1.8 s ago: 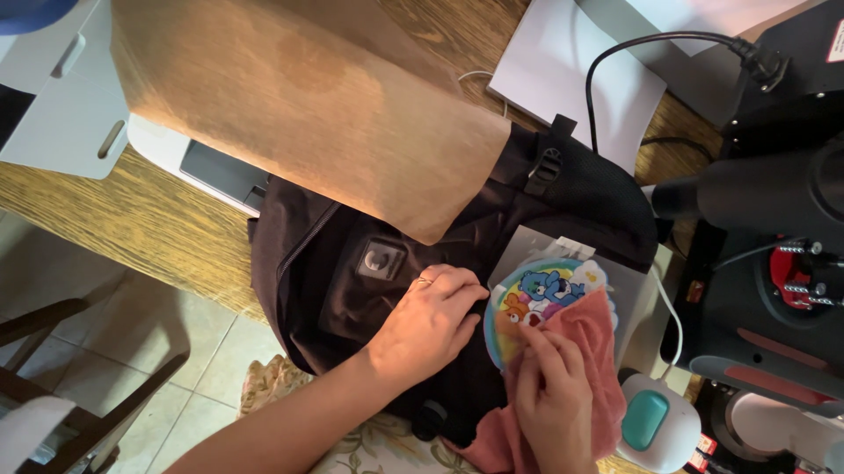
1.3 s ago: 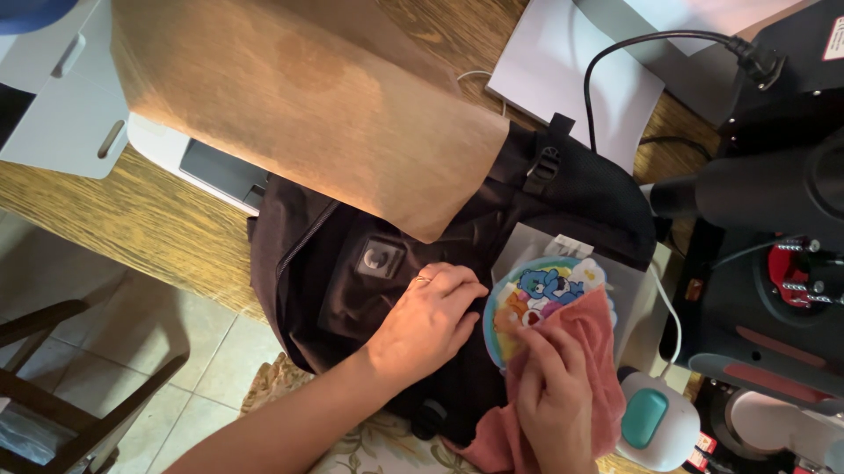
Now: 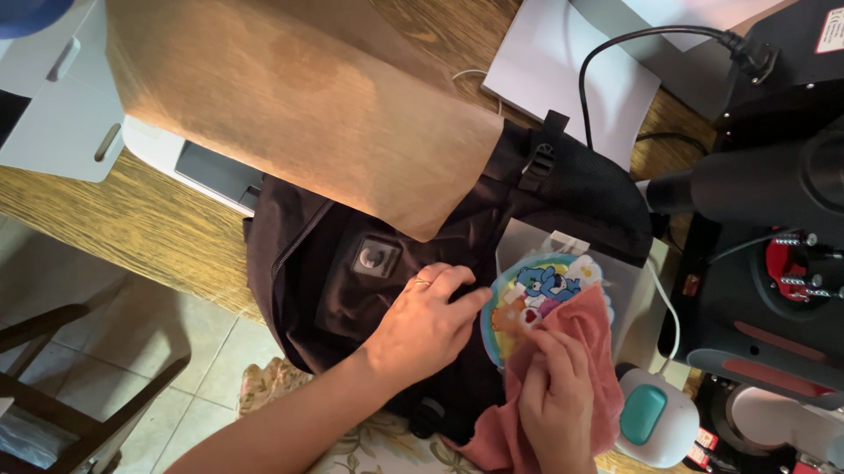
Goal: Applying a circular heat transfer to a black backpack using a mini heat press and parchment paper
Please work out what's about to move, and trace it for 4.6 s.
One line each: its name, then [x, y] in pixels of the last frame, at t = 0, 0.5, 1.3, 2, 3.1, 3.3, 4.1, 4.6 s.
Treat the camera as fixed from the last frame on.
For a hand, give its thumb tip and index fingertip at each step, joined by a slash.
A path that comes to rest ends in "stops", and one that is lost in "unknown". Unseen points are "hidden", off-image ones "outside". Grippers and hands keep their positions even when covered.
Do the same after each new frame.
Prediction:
pink cloth: [568, 371] [568, 371] [568, 371] [568, 371] [561, 384] [558, 380] [553, 371] [550, 372]
clear transfer carrier film: [563, 284] [563, 284] [563, 286] [564, 288] [555, 303] stops
left hand: [469, 310]/[487, 292] [469, 315]/[494, 288] [469, 315]/[496, 279] [472, 334]/[498, 317] [466, 372]/[479, 372] [466, 369]/[478, 369] stops
right hand: [548, 357]/[533, 334] [549, 356]/[532, 333] [551, 359]/[536, 335] [553, 361]/[540, 338] [510, 387]/[528, 369] [504, 408]/[513, 393] [486, 385]/[493, 371] [478, 382]/[487, 367]

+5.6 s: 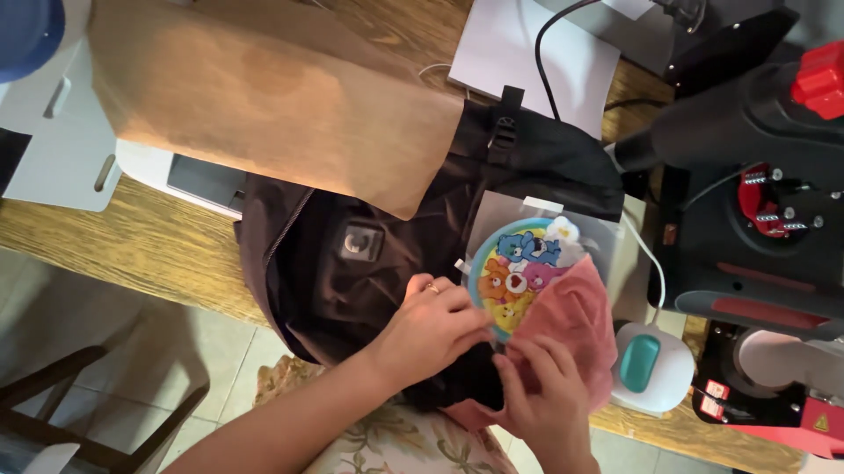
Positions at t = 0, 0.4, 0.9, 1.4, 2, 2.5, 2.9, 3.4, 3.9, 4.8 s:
clear transfer carrier film: [535, 271] [537, 270] [538, 268] [539, 268] [541, 268] [541, 269] [545, 274] [553, 287] [558, 294] [545, 293]
left hand: [491, 332]/[487, 322] [480, 323]/[494, 315] [464, 341]/[484, 329] [466, 340]/[484, 329] [463, 339]/[483, 329] [468, 346]/[488, 332] [473, 339]/[493, 337] [500, 340]/[512, 306] [521, 351]/[499, 301] [490, 350]/[497, 323]
right hand: [500, 361]/[510, 345] [510, 339]/[510, 329] [516, 334]/[516, 325] [521, 334]/[521, 325] [528, 335]/[528, 327] [530, 338]/[531, 329] [534, 419]/[550, 400] unknown

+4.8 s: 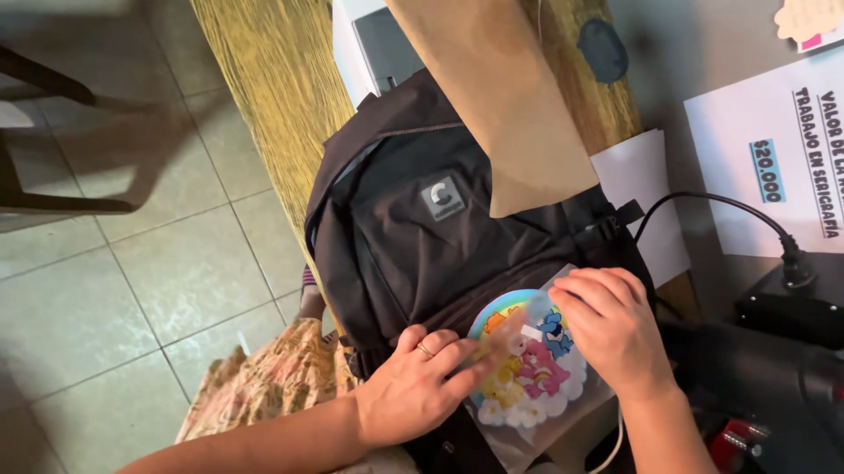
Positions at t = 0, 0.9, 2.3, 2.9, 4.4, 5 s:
left hand: [466, 376]/[494, 359] [465, 379]/[488, 361] [467, 380]/[489, 362] [467, 381]/[488, 362] [466, 390]/[486, 373] [470, 402]/[473, 393]
right hand: [563, 295]/[552, 296] [565, 313]/[557, 314] [544, 323]/[506, 311] [549, 315]/[507, 300] [569, 333]/[551, 331] [570, 338]/[553, 335]

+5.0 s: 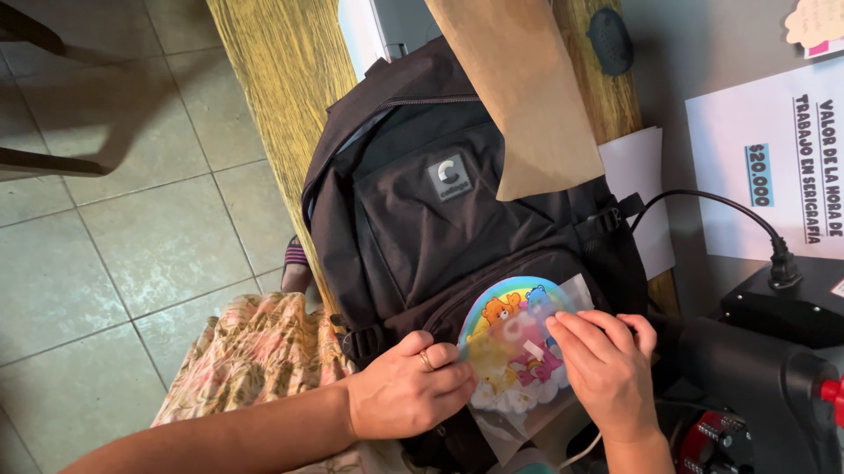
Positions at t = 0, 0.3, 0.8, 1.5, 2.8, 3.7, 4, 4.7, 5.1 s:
right hand: [568, 330]/[551, 326] [567, 330]/[551, 327] [567, 333]/[553, 329] [475, 350]/[457, 341] [460, 332]/[461, 325] [458, 333]/[462, 326] [461, 334]/[465, 329] [459, 332]/[460, 330] [537, 347]/[537, 333]

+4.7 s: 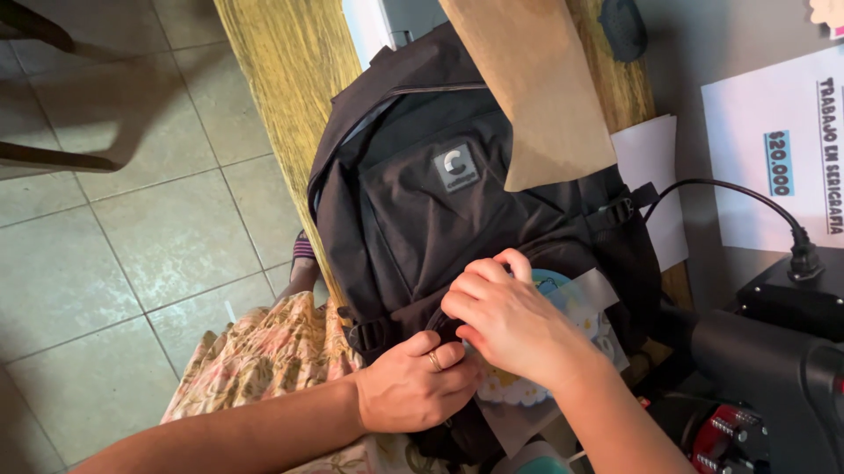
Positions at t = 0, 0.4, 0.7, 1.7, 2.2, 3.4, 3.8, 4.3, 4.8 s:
left hand: [471, 385]/[477, 379] [472, 387]/[475, 377] [473, 392]/[477, 381] [475, 393]/[483, 382] [468, 326]/[495, 294] [463, 319]/[490, 292] [464, 318]/[490, 292] [458, 368]/[485, 337] [452, 373]/[485, 335]
right hand: [466, 325]/[467, 322] [545, 340]/[545, 326] [547, 354]/[534, 340] [546, 361]/[529, 346] [551, 362]/[531, 352] [549, 367]/[533, 358] [552, 370]/[534, 359] stops

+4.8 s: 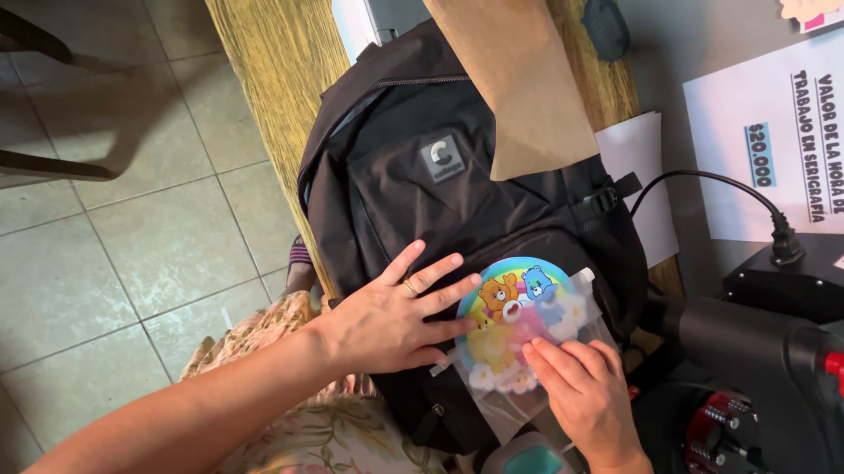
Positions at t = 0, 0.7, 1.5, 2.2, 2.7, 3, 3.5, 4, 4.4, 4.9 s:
left hand: [444, 361]/[476, 323] [446, 362]/[473, 328] [442, 357]/[468, 276] stops
right hand: [545, 359]/[527, 349] [545, 361]/[528, 350] [551, 365]/[531, 352] [554, 369]/[532, 358] [556, 375]/[534, 363] [558, 377]/[535, 365] [564, 384]/[538, 369] [570, 388]/[542, 374] [572, 391]/[543, 377] [572, 394]/[545, 381]

